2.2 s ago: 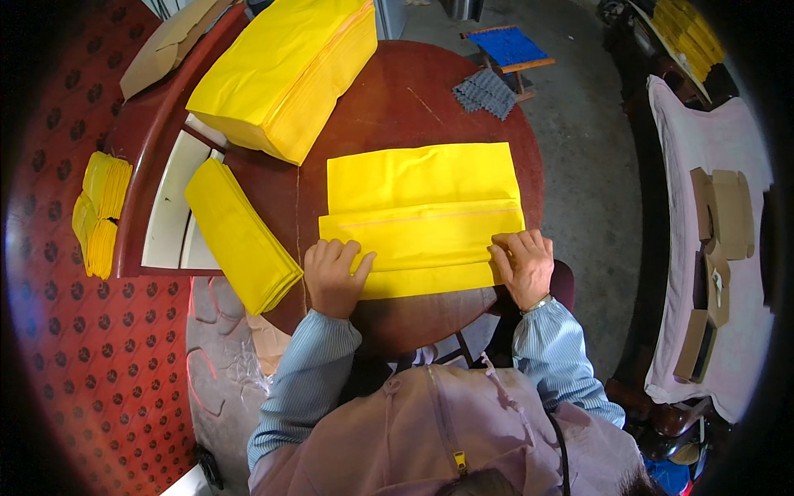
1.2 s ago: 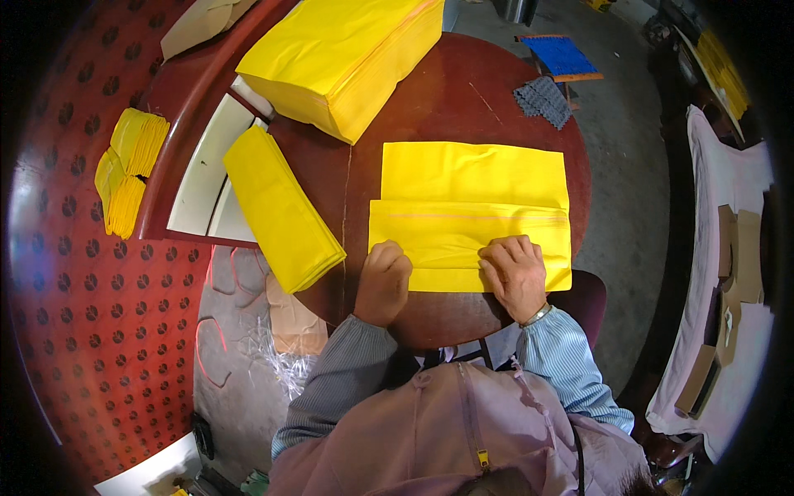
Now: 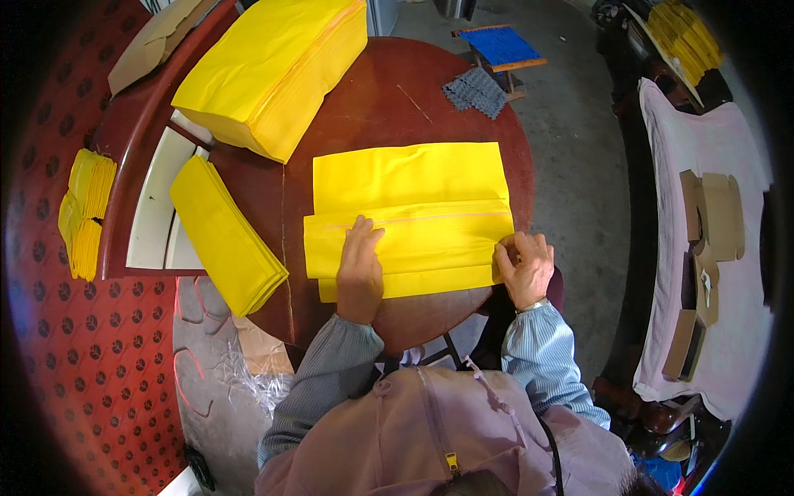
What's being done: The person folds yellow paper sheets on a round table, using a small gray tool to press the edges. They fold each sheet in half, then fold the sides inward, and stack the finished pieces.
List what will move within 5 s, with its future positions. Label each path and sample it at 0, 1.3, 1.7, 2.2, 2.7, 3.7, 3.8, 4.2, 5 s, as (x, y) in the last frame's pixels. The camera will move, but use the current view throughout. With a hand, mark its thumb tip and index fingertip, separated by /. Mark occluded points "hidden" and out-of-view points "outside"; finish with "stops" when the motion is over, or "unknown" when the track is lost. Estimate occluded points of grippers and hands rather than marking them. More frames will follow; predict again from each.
folded yellow paper bundle with a red stripe: (411, 238) (410, 239) (414, 237) (413, 241) (410, 238) (430, 266) (430, 268) (202, 243) (230, 230)
left hand: (372, 254)/(380, 234) (409, 255)/(399, 215) (415, 258)/(403, 216) (413, 254)/(394, 212) (390, 248)/(336, 213) (406, 256)/(404, 244) (408, 255)/(404, 244) (183, 235)/(180, 212) (209, 215)/(206, 208)
right hand: (502, 247)/(507, 245) (442, 260)/(440, 247) (496, 255)/(498, 244) (394, 247)/(404, 207) (459, 233)/(476, 194) (493, 265)/(496, 248) (497, 274)/(497, 256) (262, 286)/(255, 260) (269, 244)/(273, 245)

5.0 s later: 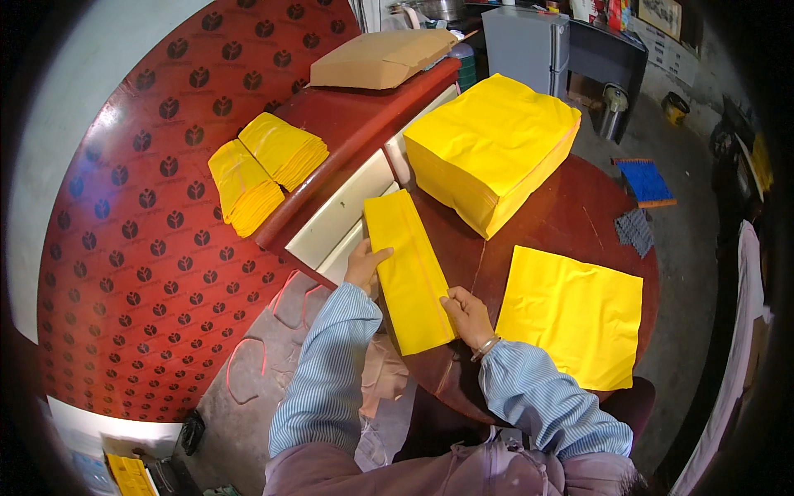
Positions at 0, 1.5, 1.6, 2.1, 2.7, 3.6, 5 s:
folded yellow paper bundle with a red stripe: (408, 272) (411, 271) (409, 271) (414, 271) (419, 271) (413, 273) (436, 285)
left hand: (390, 248)/(383, 239) (401, 322)/(392, 303) (407, 324)/(392, 305) (447, 344)/(434, 302) (502, 386)/(507, 359) (428, 287)/(420, 252) (589, 376)/(597, 372)
right hand: (442, 299)/(442, 302) (462, 304)/(458, 289) (458, 304)/(455, 289) (537, 324)/(522, 311) (631, 236)/(633, 226) (606, 398)/(609, 382) (617, 389)/(619, 377)

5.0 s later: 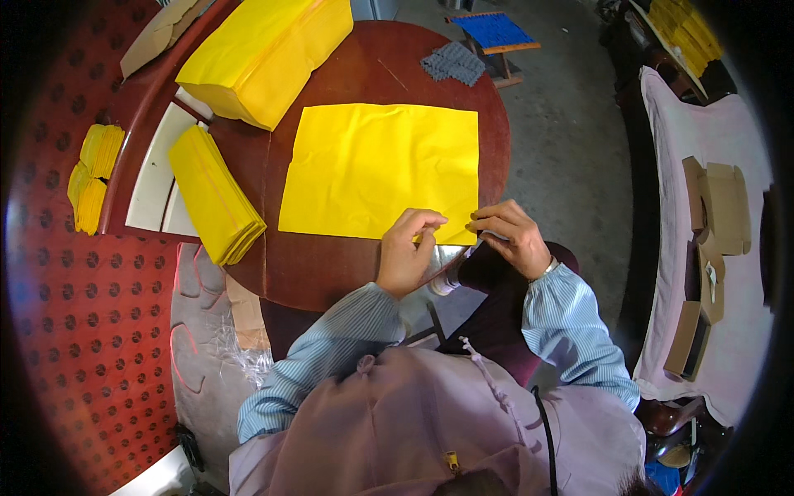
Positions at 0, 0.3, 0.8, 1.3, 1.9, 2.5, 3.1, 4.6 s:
thin stack of flat yellow paper sheets: (386, 170) (386, 170) (384, 169) (382, 170) (383, 171) (383, 171) (382, 169) (371, 158)
left hand: (430, 230)/(439, 223) (425, 230)/(435, 223) (438, 236)/(440, 224) (439, 229)/(435, 224) (440, 229)/(437, 225) (438, 231)/(438, 225) (440, 229)/(437, 226) (424, 227)/(421, 217)
right hand: (485, 239)/(477, 223) (479, 237)/(475, 226) (472, 227)/(474, 220) (472, 229)/(472, 220) (473, 228)/(472, 219) (472, 227)/(474, 220) (474, 229)/(472, 223) (455, 227)/(456, 222)

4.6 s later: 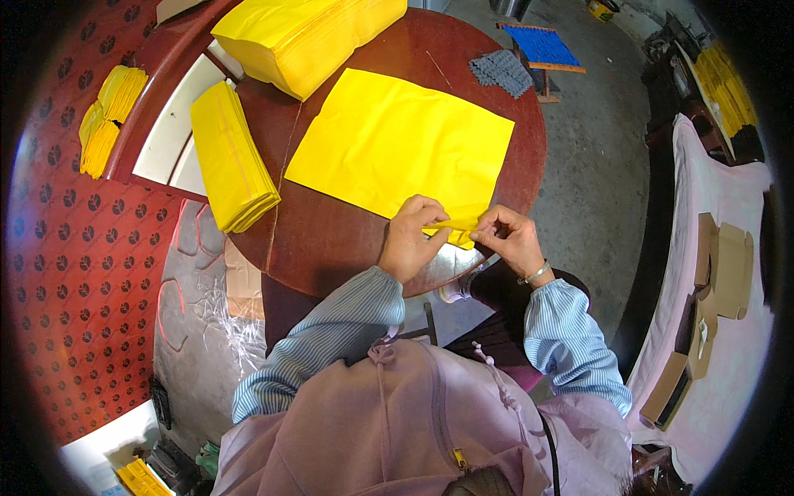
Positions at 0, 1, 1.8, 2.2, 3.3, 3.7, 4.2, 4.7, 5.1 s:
right hand: (474, 236)/(476, 231) (476, 237)/(479, 232) (476, 237)/(476, 230) (476, 237)/(477, 230) (476, 236)/(477, 228) (476, 235)/(475, 228) (474, 238)/(477, 231) (518, 105)/(521, 88) (509, 88)/(517, 68)

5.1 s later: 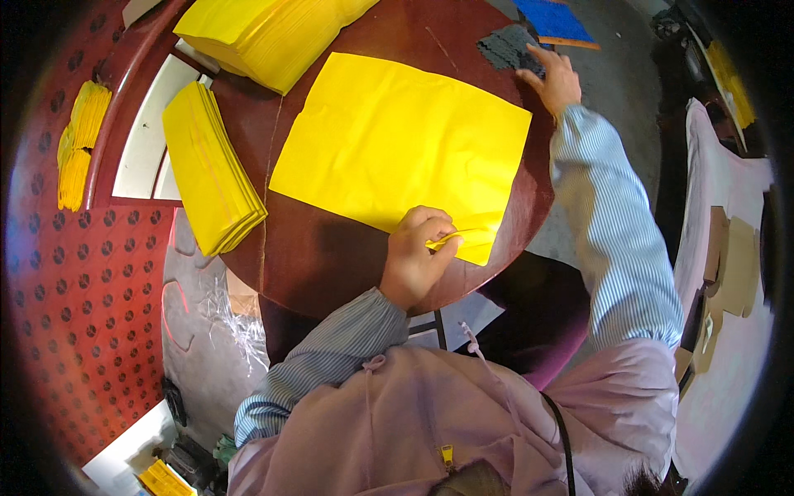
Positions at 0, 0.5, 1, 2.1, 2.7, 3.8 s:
right hand: (522, 69)/(530, 46) (493, 254)/(489, 241) (489, 243)/(489, 236) stops

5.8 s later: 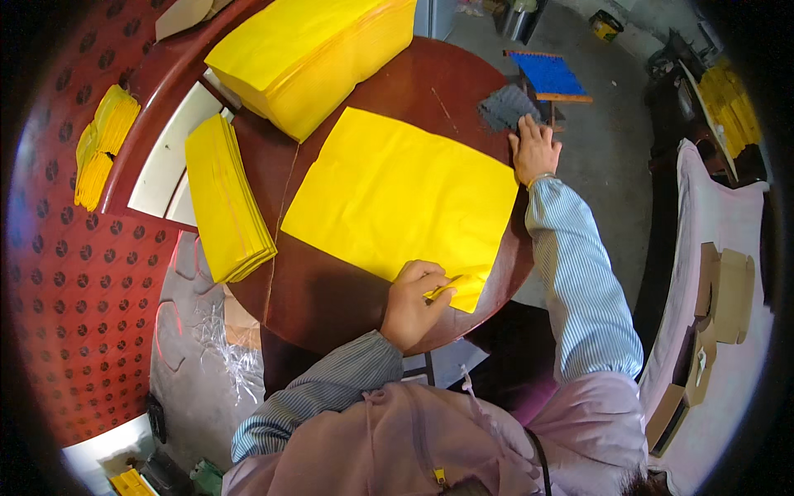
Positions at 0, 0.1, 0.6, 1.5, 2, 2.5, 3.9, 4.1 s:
right hand: (510, 135)/(521, 120) (511, 133)/(521, 117) (481, 305)/(476, 290) (475, 292)/(478, 285) stops

